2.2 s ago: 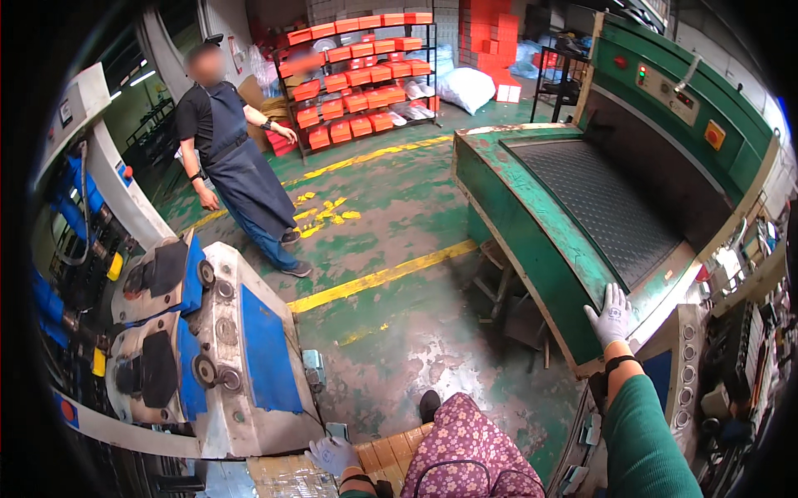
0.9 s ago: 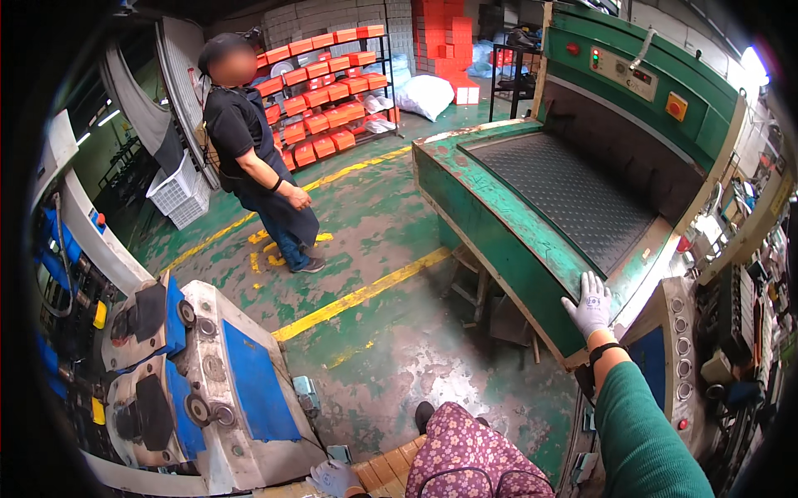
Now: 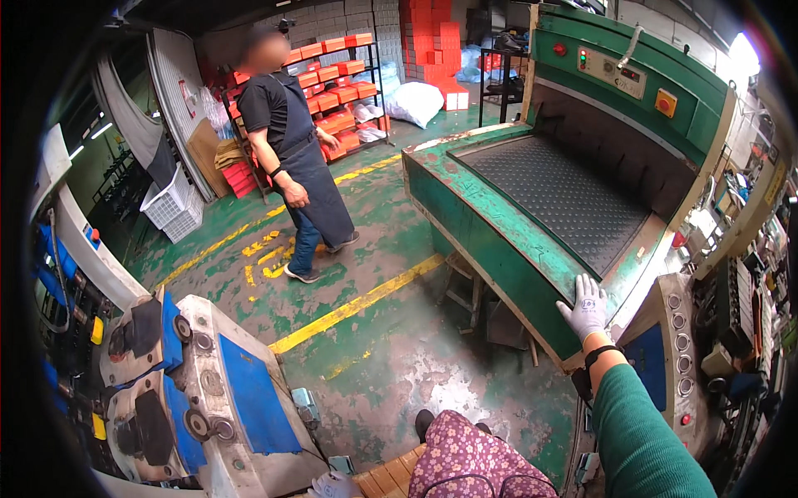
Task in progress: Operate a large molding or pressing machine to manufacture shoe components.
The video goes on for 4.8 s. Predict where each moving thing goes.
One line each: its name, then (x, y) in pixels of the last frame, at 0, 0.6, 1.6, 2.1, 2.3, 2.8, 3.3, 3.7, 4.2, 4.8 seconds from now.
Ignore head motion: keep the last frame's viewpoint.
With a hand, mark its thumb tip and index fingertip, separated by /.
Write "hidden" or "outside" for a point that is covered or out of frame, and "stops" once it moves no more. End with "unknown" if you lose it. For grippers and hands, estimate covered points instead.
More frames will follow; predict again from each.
left hand: (334, 471)/(331, 475) (332, 470)/(328, 473) (326, 463)/(320, 463) (328, 464)/(322, 463) (329, 471)/(322, 471) (331, 477)/(327, 477) (322, 472)/(318, 474) (322, 472)/(319, 474) (318, 468)/(317, 470) (320, 472)/(322, 476)

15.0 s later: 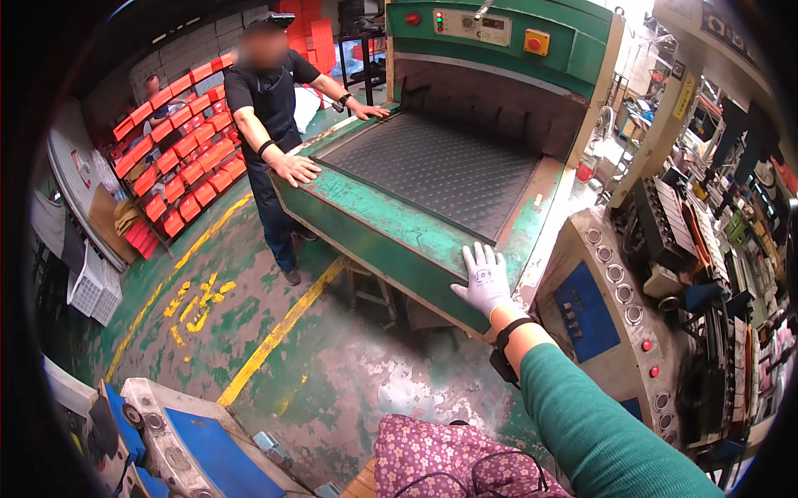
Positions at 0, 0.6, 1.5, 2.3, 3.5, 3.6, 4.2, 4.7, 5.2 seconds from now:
left hand: outside outside outside (322, 491)/(324, 495) (313, 449)/(314, 454) (311, 446)/(312, 452) (309, 444)/(309, 450) (310, 462)/(311, 467) (324, 490)/(328, 495)

